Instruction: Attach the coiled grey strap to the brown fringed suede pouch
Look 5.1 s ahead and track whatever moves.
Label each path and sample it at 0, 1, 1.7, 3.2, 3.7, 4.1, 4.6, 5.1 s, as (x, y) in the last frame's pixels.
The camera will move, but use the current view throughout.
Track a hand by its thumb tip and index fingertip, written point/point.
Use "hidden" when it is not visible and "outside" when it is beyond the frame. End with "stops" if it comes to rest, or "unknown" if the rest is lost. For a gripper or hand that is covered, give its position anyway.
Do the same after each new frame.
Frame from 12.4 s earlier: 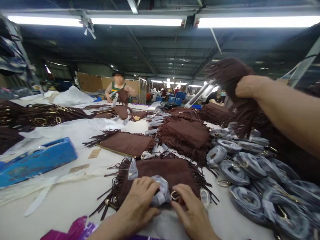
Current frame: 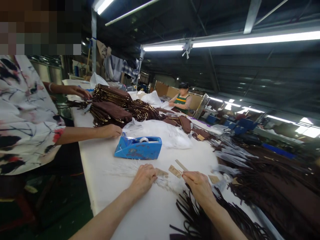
brown fringed suede pouch: (220, 220) (220, 220) (220, 220) outside outside outside outside outside
left hand: (155, 176)/(154, 181) outside unknown

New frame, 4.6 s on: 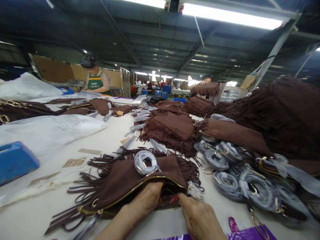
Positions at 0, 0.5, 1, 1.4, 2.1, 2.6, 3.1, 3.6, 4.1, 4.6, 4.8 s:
left hand: (166, 184)/(174, 179) (163, 186)/(170, 180) (163, 189)/(170, 179) (165, 191)/(169, 191) (161, 189)/(174, 183) (160, 187)/(171, 179) (160, 186)/(168, 179) (161, 186)/(167, 182) (160, 193)/(167, 187) (158, 198)/(166, 196) (159, 198)/(164, 197)
right hand: (188, 204)/(178, 201) (189, 204)/(180, 203) (185, 202)/(178, 204) (181, 201)/(176, 202) (179, 200)/(175, 203) (177, 199)/(172, 198) (176, 194)/(172, 195) (176, 192)/(172, 196) (177, 209)/(170, 217) (172, 195)/(164, 185) (168, 192)/(159, 195)

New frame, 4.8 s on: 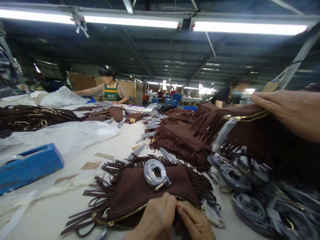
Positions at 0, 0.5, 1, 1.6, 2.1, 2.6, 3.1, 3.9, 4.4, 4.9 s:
brown fringed suede pouch: (150, 193) (156, 193) stops
coiled grey strap: (155, 173) (157, 177) (144, 187) (143, 187) (144, 186) (156, 184) (155, 184) (162, 189) (159, 193) (156, 192)
thin plastic loop fastener: hidden (172, 206) (172, 205) (171, 208) (171, 208) (176, 207) (179, 200) (178, 200) (178, 201) (177, 205)
left hand: (169, 215)/(174, 214) (162, 175)/(165, 177) (140, 200)/(157, 187) (146, 205)/(160, 200) (140, 208)/(152, 211) (161, 199)/(169, 196) (160, 200)/(170, 198) (163, 206)/(171, 197) (176, 198)/(176, 206) (170, 194)/(170, 198)
right hand: (178, 210)/(169, 211) (177, 209)/(171, 220) (175, 210)/(175, 225) (177, 212)/(175, 228) (176, 213)/(175, 228) (179, 210)/(175, 224) (179, 205)/(171, 211) (180, 204)/(174, 213) (179, 204)/(174, 215) (185, 209)/(176, 210)

